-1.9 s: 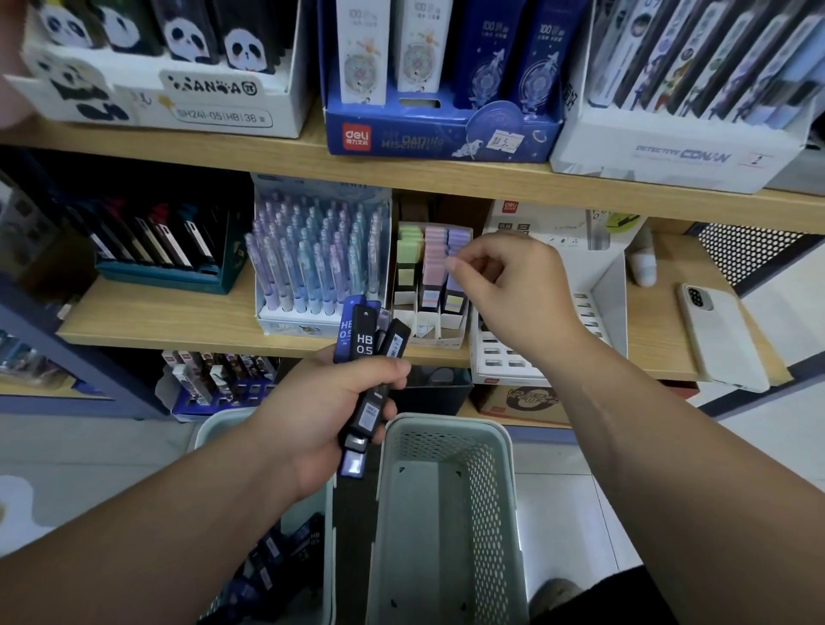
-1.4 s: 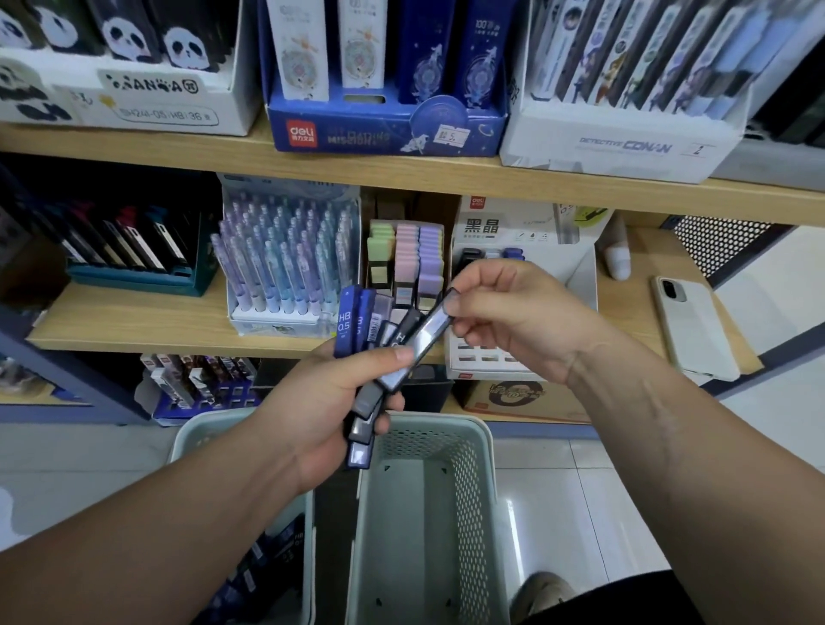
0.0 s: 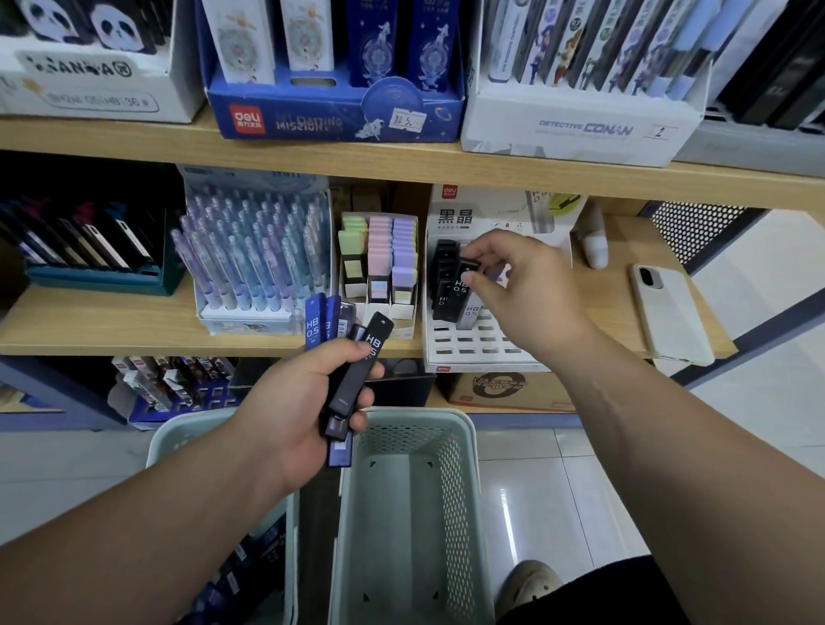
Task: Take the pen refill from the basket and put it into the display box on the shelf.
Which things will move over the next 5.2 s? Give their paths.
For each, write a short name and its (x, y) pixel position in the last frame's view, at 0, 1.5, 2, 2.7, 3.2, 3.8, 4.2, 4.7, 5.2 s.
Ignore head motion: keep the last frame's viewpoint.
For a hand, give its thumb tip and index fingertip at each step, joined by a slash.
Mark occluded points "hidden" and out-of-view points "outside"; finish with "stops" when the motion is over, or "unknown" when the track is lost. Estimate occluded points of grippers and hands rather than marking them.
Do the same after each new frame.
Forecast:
black refill case: (459, 289) (445, 303) hidden hidden hidden hidden hidden hidden hidden
black refill case: (361, 363) (364, 361) (390, 340) (448, 312) (443, 313) hidden hidden hidden hidden
black refill case: (338, 419) (337, 418) (353, 396) (363, 370) (369, 366) (417, 328) (458, 327) (447, 333) hidden
blue refill case: (314, 325) (311, 324) (320, 317) (318, 322) (319, 320) (333, 326) (344, 330) (343, 325) (421, 373)
blue refill case: (331, 320) (330, 319) (339, 313) (335, 319) (338, 315) (351, 320) (361, 327) (360, 320) (439, 356)
blue refill case: (340, 448) (340, 447) (346, 449) (351, 438) (349, 436) (359, 415) (364, 414) (362, 412) (386, 465)
lavender-capped refill case: (346, 322) (345, 321) (356, 313) (348, 322) (352, 319) (366, 323) (375, 329) (376, 329) (416, 327)
left hand: (371, 349)/(376, 353) (375, 347)/(380, 350) (386, 336)/(398, 337) (373, 344)/(386, 340) (375, 348)/(389, 335) (387, 344)/(398, 337) (385, 357)/(401, 347) (373, 335)/(401, 348) (443, 372)/(454, 371)
right hand: (469, 273)/(464, 253) (453, 302)/(453, 283) (419, 300)/(419, 289) (455, 295)/(450, 282) (440, 300)/(444, 281) (450, 295)/(451, 276) (468, 306)/(465, 295) (449, 326)/(444, 312) (415, 320)/(427, 322)

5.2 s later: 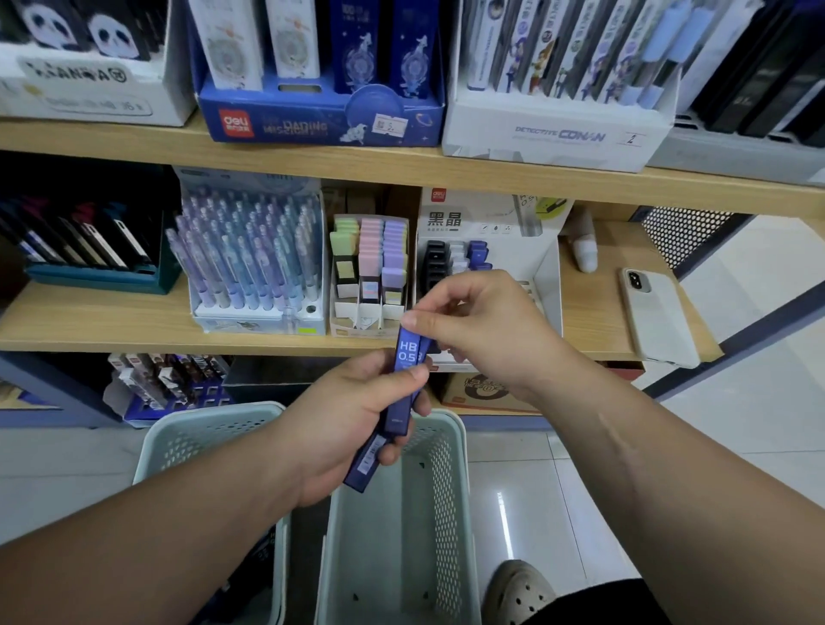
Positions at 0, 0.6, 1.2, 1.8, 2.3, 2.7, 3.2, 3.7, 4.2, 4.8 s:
blue refill case: (405, 370) (518, 306) (486, 282) (482, 288) (485, 278) stops
blue refill case: (423, 353) (459, 367) (423, 358) (420, 352) (452, 356) (518, 289) (498, 295) (485, 293) stops
blue refill case: (369, 459) (422, 440) (397, 422) (391, 421) (411, 427) (408, 410) (401, 396) (399, 395) (423, 388) (390, 373)
lavender-capped refill case: (402, 325) (457, 323) (411, 320) (405, 315) (429, 322) (426, 331) (414, 319) (412, 321) (444, 324) (443, 315)
left hand: (426, 368)/(437, 369) (473, 338)/(471, 343) (422, 344)/(433, 332) (420, 336)/(428, 325) (451, 340)/(454, 332) (424, 346)/(448, 342) (419, 324)/(434, 327) (417, 352)/(436, 333) (450, 351)/(464, 332) (406, 325)/(417, 334)
right hand: (400, 318)/(412, 321) (539, 272)/(538, 265) (488, 269)/(494, 261) (490, 276)/(486, 266) (461, 326)/(459, 328) (538, 271)/(533, 264) (509, 287)/(497, 272) (496, 288)/(484, 270) (481, 264)/(482, 286) (472, 347)/(478, 326)

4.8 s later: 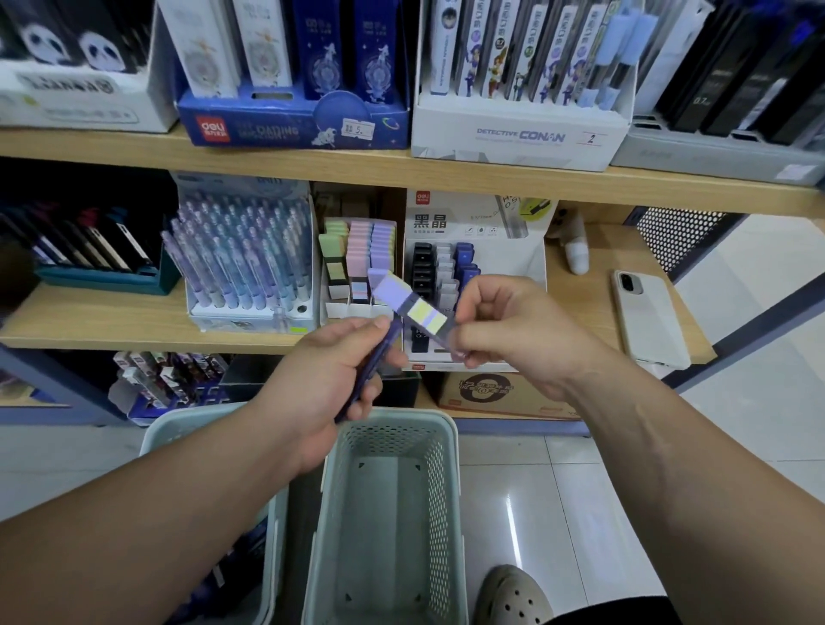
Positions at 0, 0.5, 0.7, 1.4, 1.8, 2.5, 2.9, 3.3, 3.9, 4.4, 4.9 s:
blue refill case: (370, 369) (329, 336) (324, 327) (285, 355) (288, 356) (343, 334) (444, 295) (493, 291) (472, 301) stops
lavender-capped refill case: (419, 311) (367, 360) (380, 330) (382, 291) stops
left hand: (386, 321)/(398, 331) (356, 348)/(358, 337) (340, 327)/(348, 330) (287, 314)/(320, 327) (291, 319)/(323, 323) (340, 312)/(351, 300) (399, 292)/(413, 289) (407, 339)/(403, 339) (407, 341)/(402, 336) (398, 347)/(399, 341) (172, 445)/(162, 439)
right hand: (451, 344)/(455, 323) (362, 384)/(347, 302) (380, 298)/(382, 277) (384, 273)/(379, 264) (385, 268)/(377, 266) (397, 246)/(394, 251) (465, 268)/(464, 254) (506, 272)/(508, 264) (482, 285)/(477, 277) (490, 288)/(481, 284) (365, 405)/(369, 397)

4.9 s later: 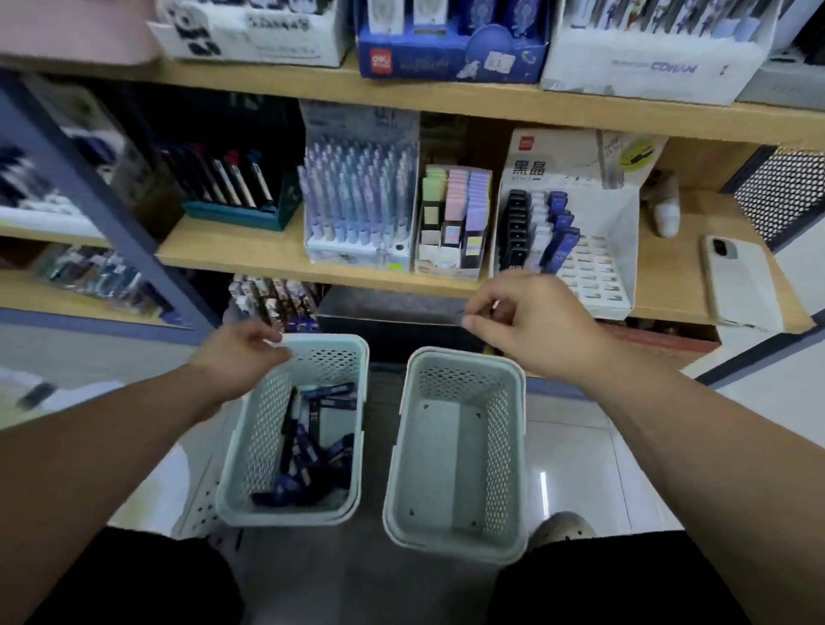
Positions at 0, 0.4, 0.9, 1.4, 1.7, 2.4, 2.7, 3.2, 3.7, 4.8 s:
left hand: (294, 348)/(285, 343) (243, 424)/(232, 413) (241, 430)/(239, 443) stops
right hand: (465, 322)/(469, 316) (338, 421)/(342, 397) (304, 406)/(323, 388) (300, 411)/(332, 396) (296, 427)/(329, 416) (285, 439)/(303, 439) (282, 437)/(305, 437) (285, 434)/(294, 435) (281, 421)/(284, 424) (271, 419)/(278, 420)

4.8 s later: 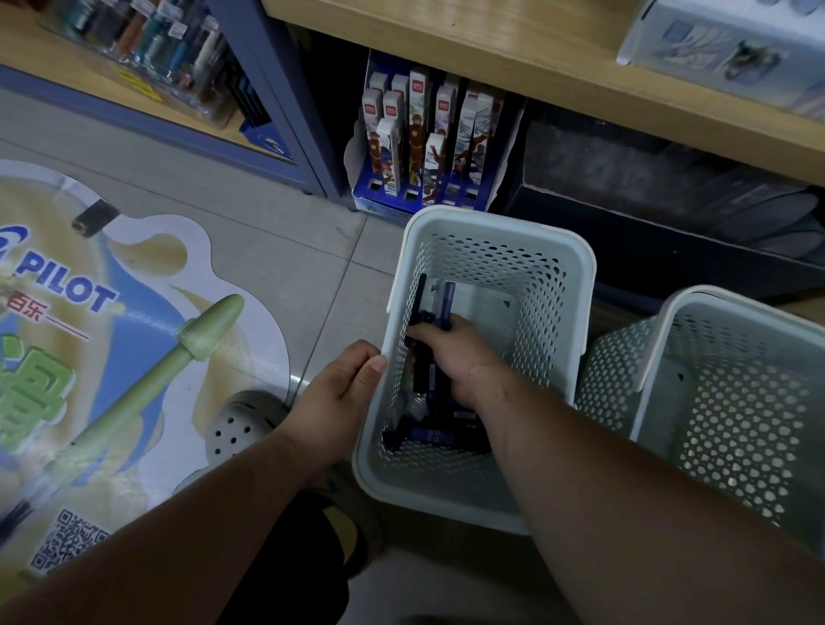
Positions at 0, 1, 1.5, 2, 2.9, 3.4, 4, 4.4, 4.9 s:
translucent white refill case: hidden (497, 363) (649, 405) (662, 414) outside hidden hidden hidden hidden
bunch of dark refill cases: (431, 338) (567, 313) (745, 374) (757, 390) outside hidden hidden hidden hidden
left hand: (381, 357)/(381, 380) (386, 328)/(370, 335) (464, 388)/(459, 350) (447, 392)/(448, 389) unknown
right hand: (403, 330)/(409, 330) (537, 278)/(542, 280) (718, 329)/(729, 317) (717, 337)/(747, 347) unknown

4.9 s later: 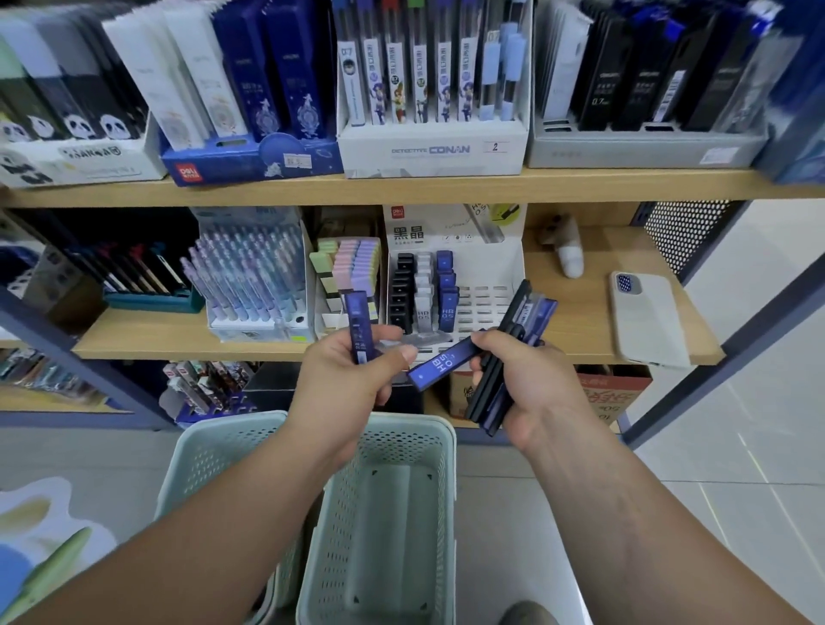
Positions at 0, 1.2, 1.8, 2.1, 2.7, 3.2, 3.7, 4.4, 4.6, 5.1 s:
blue refill case: (360, 329) (414, 283) (399, 270) (406, 291) (418, 319) (449, 315) stops
blue refill case: (446, 362) (479, 367) (477, 366) (479, 369) (484, 367) (490, 369) (493, 367) (467, 352) (436, 328) (443, 330)
translucent white refill case: (415, 343) (428, 317) (439, 321) (439, 321) (439, 321) (439, 321) (439, 321) (439, 321) (439, 321) hidden
bunch of dark refill cases: (512, 358) (548, 365) (547, 362) (547, 366) (555, 366) (560, 368) (564, 367) (546, 368) stops
left hand: (407, 350)/(399, 337) (417, 298)/(404, 301) (416, 280)/(412, 262) (406, 290)/(425, 303) (429, 297)/(428, 266) (446, 300)/(447, 294) (441, 306)/(447, 290) (440, 361)/(435, 352) (404, 318)/(406, 303) (433, 309)/(438, 300)
right hand: (469, 339)/(477, 333) (507, 341)/(518, 337) (506, 340)/(516, 333) (505, 341)/(516, 334) (513, 342)/(520, 336) (520, 342)/(528, 340) (524, 341)/(533, 340) (506, 345)/(517, 336) (507, 352)/(516, 344) (510, 345)/(522, 342)

